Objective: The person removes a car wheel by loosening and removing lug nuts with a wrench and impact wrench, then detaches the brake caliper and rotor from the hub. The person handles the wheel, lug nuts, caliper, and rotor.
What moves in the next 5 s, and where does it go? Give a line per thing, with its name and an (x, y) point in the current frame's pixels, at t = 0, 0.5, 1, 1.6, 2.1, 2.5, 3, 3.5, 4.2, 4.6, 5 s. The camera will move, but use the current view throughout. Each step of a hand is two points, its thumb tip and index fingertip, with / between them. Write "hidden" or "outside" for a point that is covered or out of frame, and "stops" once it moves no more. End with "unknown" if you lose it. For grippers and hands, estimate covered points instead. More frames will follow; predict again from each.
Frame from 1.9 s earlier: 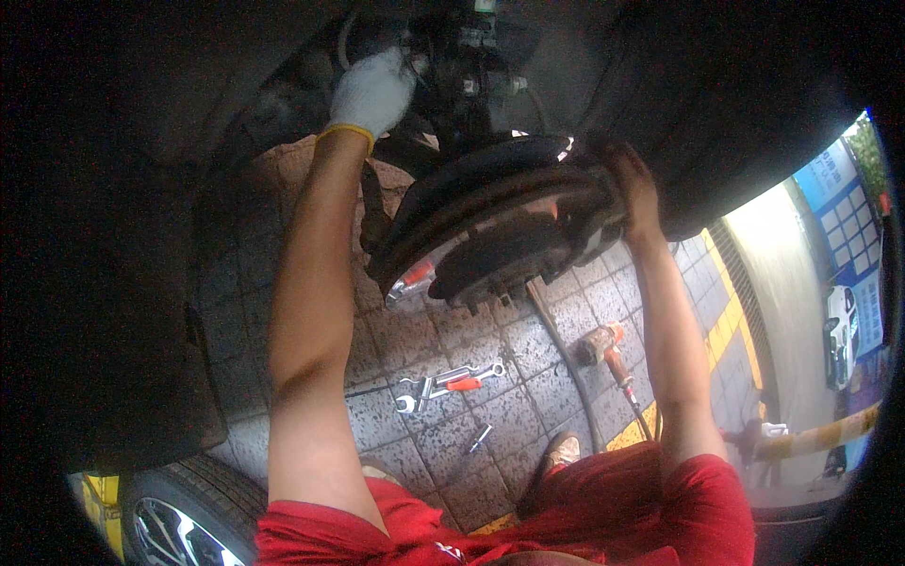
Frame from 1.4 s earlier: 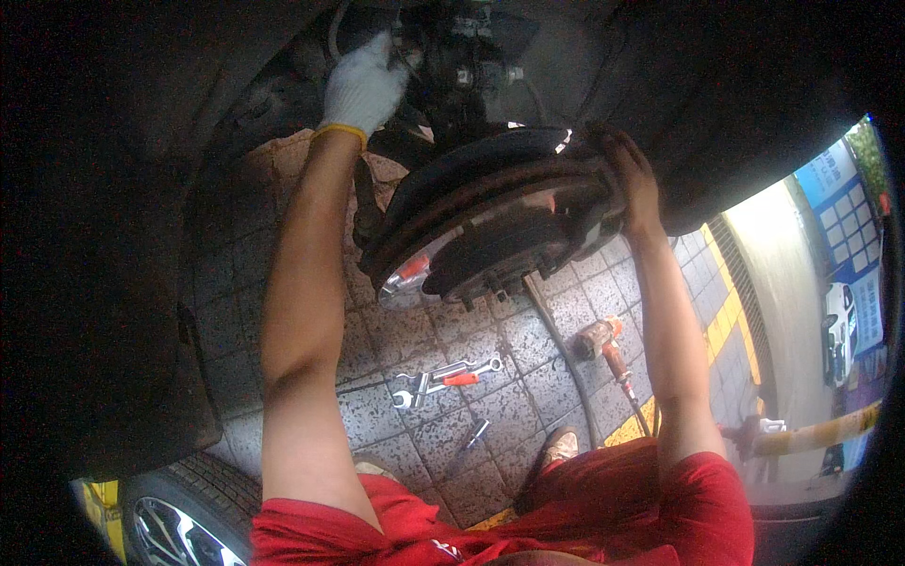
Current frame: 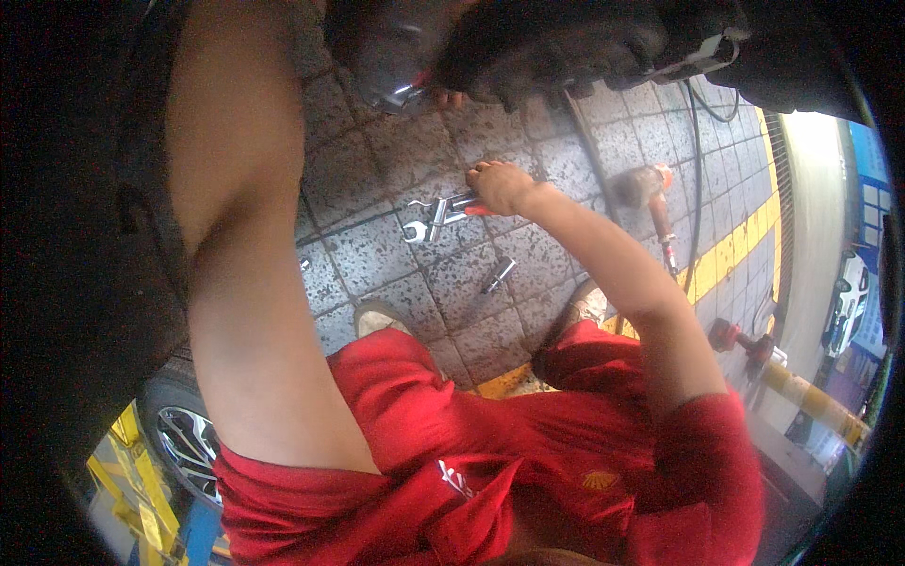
silver double-ended ring wrench: (452, 198) (465, 198) (478, 283) (420, 66) outside outside outside outside outside outside outside
right hand: (468, 208)/(471, 181) (495, 225)/(492, 210) (525, 315)/(506, 296) unknown

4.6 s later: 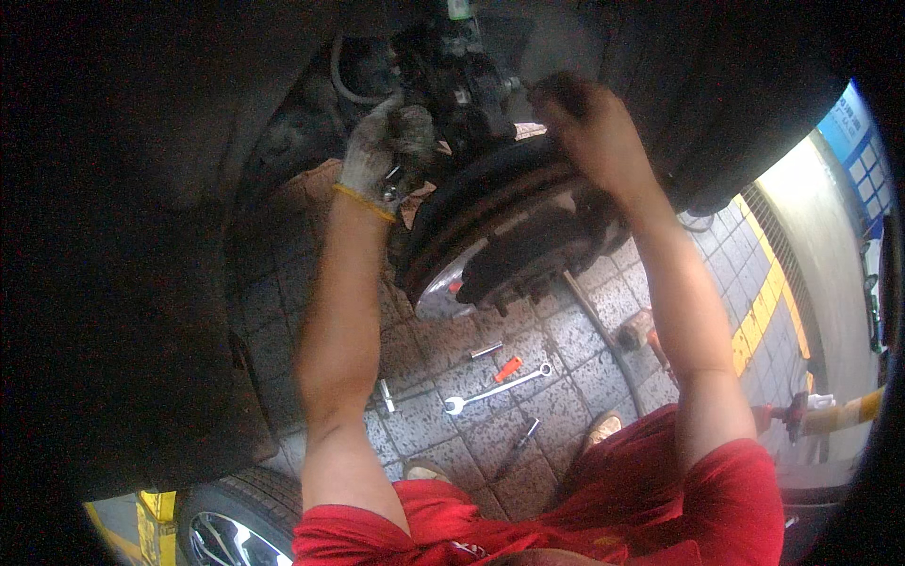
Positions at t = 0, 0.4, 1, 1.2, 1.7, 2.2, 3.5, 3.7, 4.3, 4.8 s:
silver double-ended ring wrench: (394, 144) (410, 142) (423, 139) (423, 135) (413, 143) (427, 141) (422, 132) (416, 122) (419, 134) (427, 134)
left hand: (404, 91)/(403, 107) (403, 85)/(420, 95) (411, 133)/(406, 110) (408, 138)/(408, 104) (405, 91)/(421, 93) (421, 114)/(420, 106) (410, 127)/(404, 106) (402, 132)/(417, 105) (418, 95)/(427, 102) (412, 131)/(408, 101)

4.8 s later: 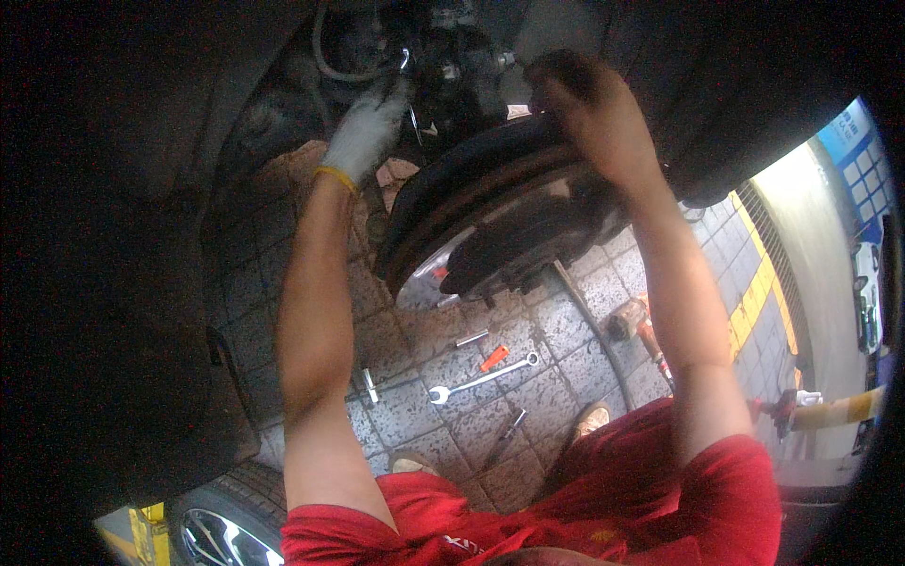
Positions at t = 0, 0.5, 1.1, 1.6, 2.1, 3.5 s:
left hand: (395, 111)/(392, 79) (401, 104)/(382, 82) (394, 108)/(392, 82) (400, 63)/(422, 91) (443, 125)/(403, 98) (394, 129)/(389, 107)

